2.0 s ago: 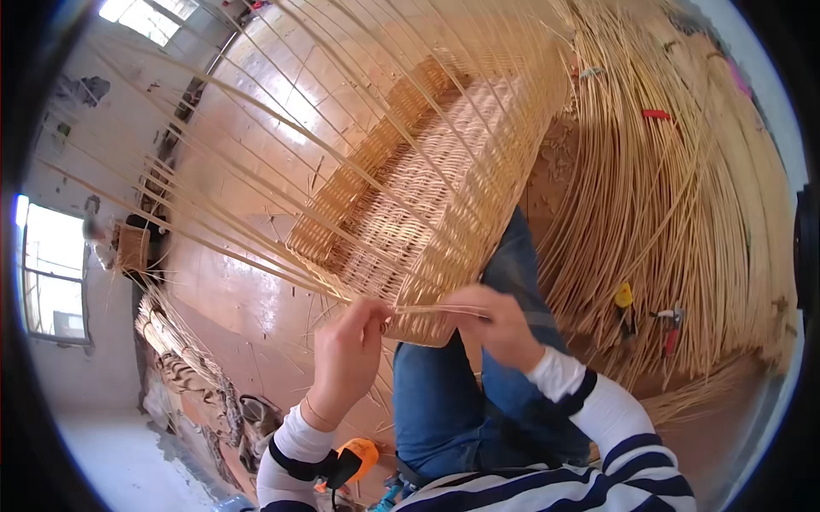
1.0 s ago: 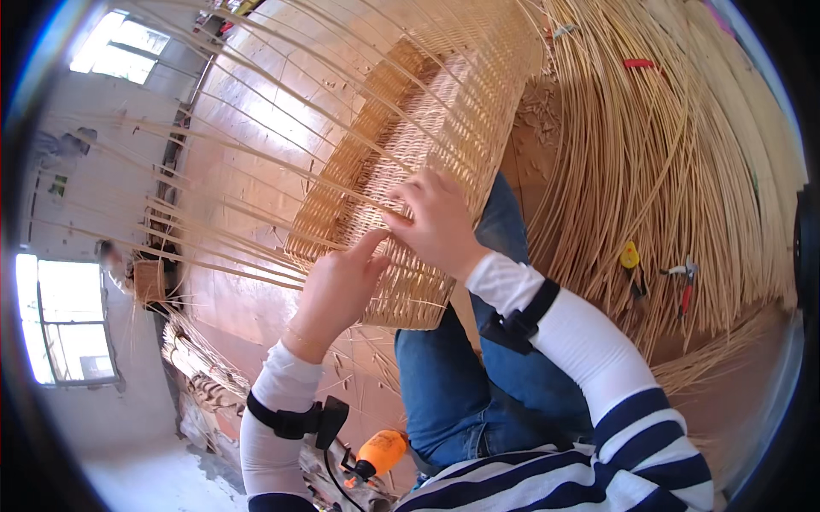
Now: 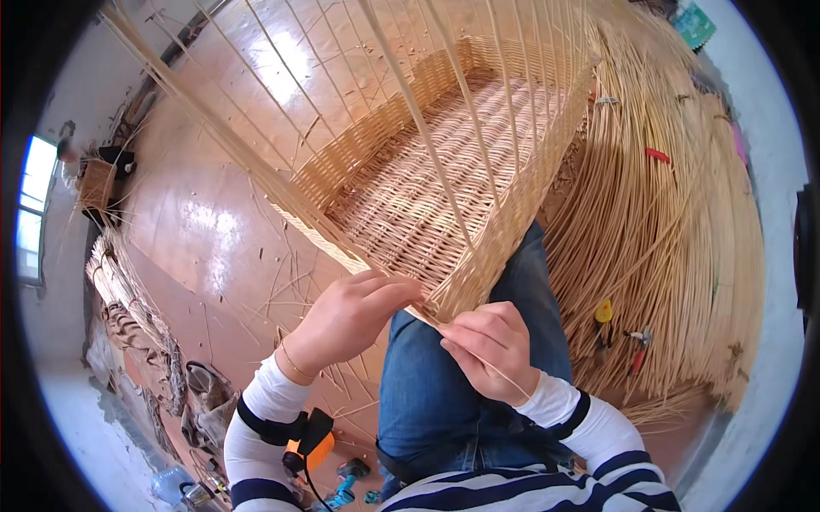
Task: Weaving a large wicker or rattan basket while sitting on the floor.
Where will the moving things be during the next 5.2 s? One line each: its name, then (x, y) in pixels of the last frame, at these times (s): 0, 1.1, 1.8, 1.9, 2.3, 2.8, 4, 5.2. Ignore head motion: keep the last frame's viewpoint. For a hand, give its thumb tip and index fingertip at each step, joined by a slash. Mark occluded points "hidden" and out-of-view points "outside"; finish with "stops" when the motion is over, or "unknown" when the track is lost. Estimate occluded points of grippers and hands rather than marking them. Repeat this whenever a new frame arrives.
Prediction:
rectangular wicker basket: (442, 179) (407, 188) (405, 191) (405, 188) (414, 184) (419, 188) (510, 181) (535, 157)
yellow tape measure: (603, 311) (603, 311) (603, 311) (603, 311) (603, 311) (603, 311) (603, 311) (454, 238)
left hand: (394, 306)/(416, 292) (424, 300)/(424, 292) (422, 306)/(433, 298) (421, 307)/(433, 296) (420, 321)/(434, 301) (425, 323)/(432, 304) (368, 301)/(390, 248) (336, 350)/(355, 281)
right hand: (446, 342)/(444, 329) (460, 314)/(460, 304) (454, 338)/(443, 324) (450, 335)/(439, 322) (452, 336)/(445, 325) (453, 298)/(456, 289) (582, 331)/(586, 322) (485, 196)/(438, 195)

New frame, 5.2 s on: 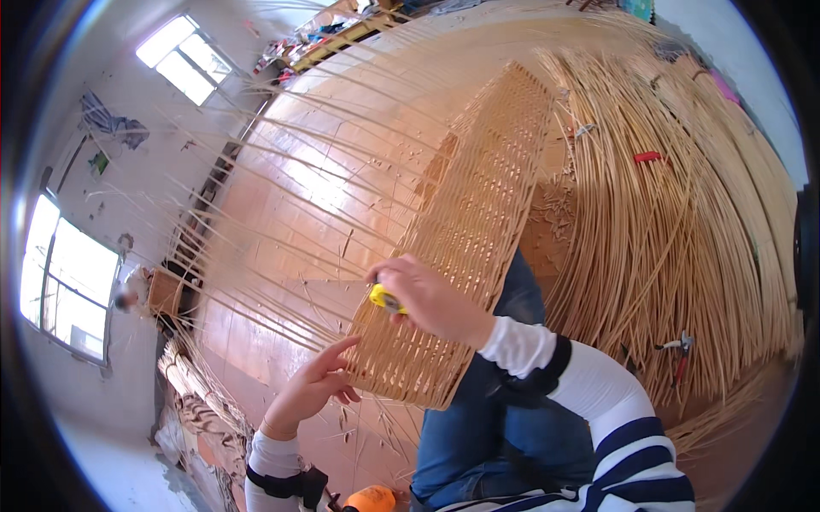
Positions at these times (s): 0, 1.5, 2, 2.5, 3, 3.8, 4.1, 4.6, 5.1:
rectangular wicker basket: (459, 230) (436, 242) (439, 240) (440, 236) (447, 239) (419, 274) (409, 279) (431, 267) (489, 255)
yellow tape measure: (387, 300) (527, 309) (519, 311) (519, 314) (538, 340) (457, 342) (432, 338) (448, 313) (648, 140)
left hand: (345, 379)/(356, 338) (311, 375)/(316, 341) (308, 370)/(312, 353) (299, 368)/(302, 356) (291, 372)/(292, 369) (318, 374)/(319, 369) (322, 381)/(321, 374) (316, 374)/(322, 372) (301, 373)/(306, 370)
right hand: (394, 272)/(378, 278) (511, 288)/(510, 295) (505, 286)/(508, 295) (508, 294)/(513, 299) (526, 315)/(526, 319) (430, 349)/(438, 347) (404, 345)/(414, 343) (424, 321)/(428, 317) (639, 133)/(647, 134)

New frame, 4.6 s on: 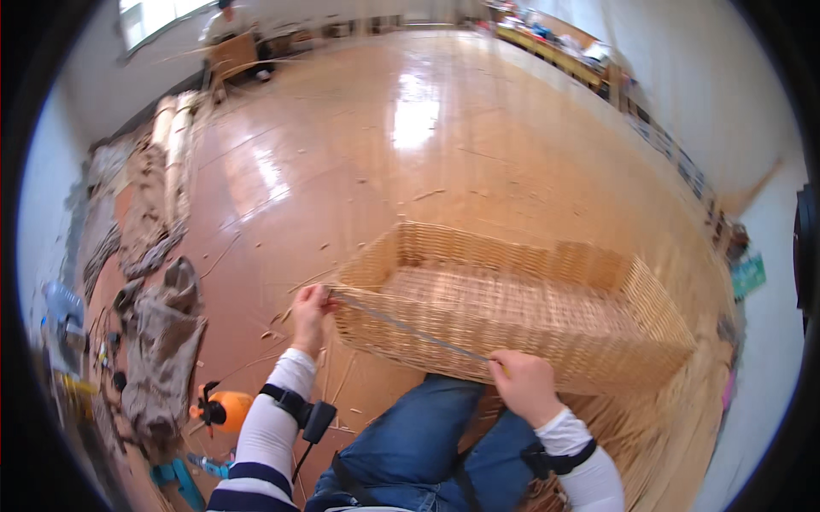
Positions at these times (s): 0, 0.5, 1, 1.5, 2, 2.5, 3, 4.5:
rectangular wicker basket: (506, 311) (511, 326) (507, 321) (509, 315) (507, 300) (516, 307) (544, 338) (554, 356)
yellow tape measure: (502, 366) (690, 392) (680, 375) (681, 367) (486, 492) (546, 466) stops
red and white pruning shears: (567, 511) (567, 511) (567, 511) (567, 511) (567, 511) (562, 497) (538, 508) (492, 462)
left hand: (319, 283)/(323, 285) (290, 256)/(296, 257) (292, 250)/(299, 256) (305, 247)/(311, 253) (297, 284)/(301, 288) (345, 354)/(341, 348) (427, 420)/(422, 410) (465, 445)/(473, 429)
right hand: (497, 363)/(499, 361) (695, 387)/(695, 390) (685, 376)/(685, 381) (680, 375)/(679, 379) (499, 494)/(494, 494) (549, 486)/(544, 496) (530, 509)/outside (487, 484)/(513, 455)

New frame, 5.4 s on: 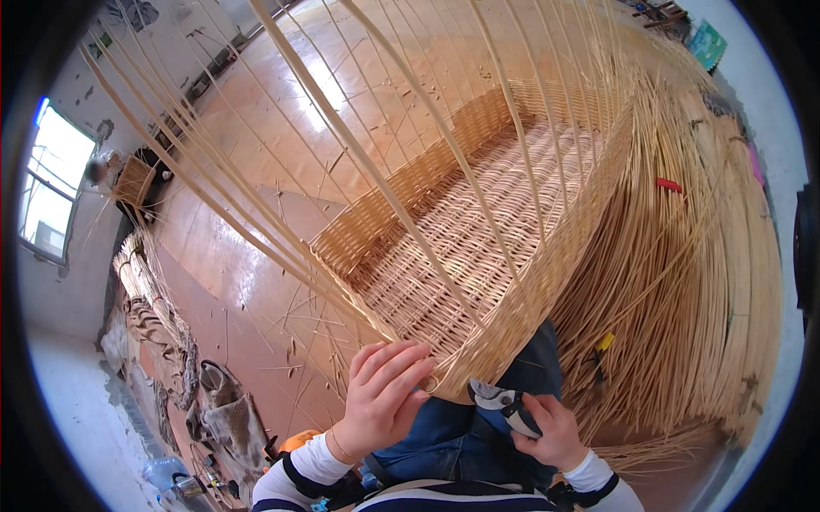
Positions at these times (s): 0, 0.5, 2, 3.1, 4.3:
rectangular wicker basket: (480, 237) (496, 233) (504, 225) (523, 197) (525, 199)
red and white pruning shears: (507, 406) (522, 392) (536, 381) (504, 358) (458, 287)
left hand: (428, 388)/(430, 363) (426, 378)/(438, 354) (393, 345)/(390, 317) (419, 205)/(407, 216) (375, 229)/(362, 232)
right hand: (516, 432)/(524, 397) (516, 431)/(531, 381) (519, 421)/(522, 369) (467, 386)/(450, 369) (429, 317)/(413, 314)

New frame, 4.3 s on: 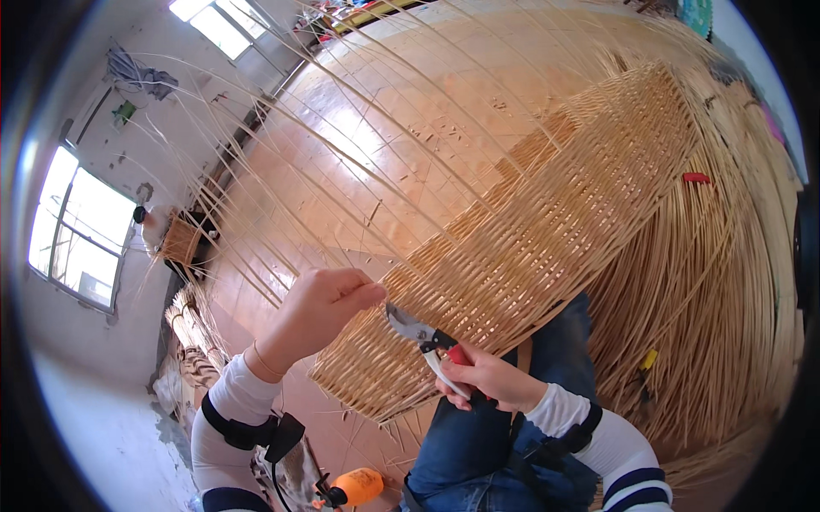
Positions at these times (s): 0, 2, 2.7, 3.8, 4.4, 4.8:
rectangular wicker basket: (519, 243) (549, 233) (571, 225) (564, 233) (571, 252) (574, 249)
red and white pruning shears: (436, 343) (466, 330) (479, 318) (458, 327) (474, 353) (474, 329)
left hand: (379, 292)/(372, 294) (451, 241)/(437, 248) (496, 208)/(476, 206) (421, 228)/(431, 234) (455, 251)/(445, 255) (443, 274)/(431, 275)
right hand: (444, 363)/(433, 360) (469, 356)/(460, 352) (484, 342)/(472, 346) (460, 348)/(454, 343) (478, 377)/(467, 368) (474, 351)/(467, 345)

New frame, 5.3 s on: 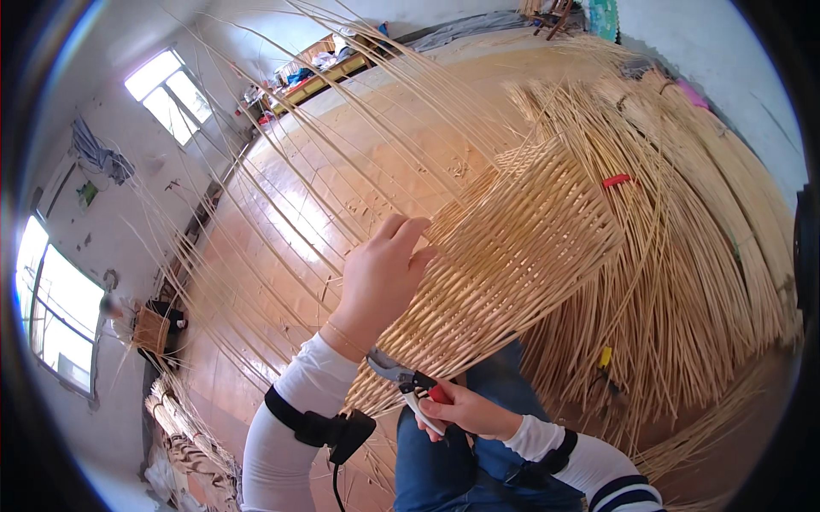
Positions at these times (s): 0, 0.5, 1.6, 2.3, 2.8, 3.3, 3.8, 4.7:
rectangular wicker basket: (487, 269) (486, 273) (473, 282) (523, 280) (517, 287) (507, 288) (517, 302) (514, 311)
red and white pruning shears: (413, 383) (443, 333) (428, 350) (484, 365) (508, 304) (489, 338) (504, 338) (573, 349)
left hand: (435, 254)/(426, 234) (408, 265)/(398, 270) (362, 292)/(362, 299) (507, 223)/(489, 197) (476, 260)/(472, 256) (453, 273)/(448, 272) (477, 236)/(476, 242) (487, 280)/(479, 270)
right hand: (420, 400)/(408, 388) (452, 354)/(439, 353) (435, 367)/(427, 366) (495, 384)/(480, 387) (519, 324)/(502, 326) (501, 356)/(489, 357) (511, 359)/(503, 367) (574, 370)/(562, 370)

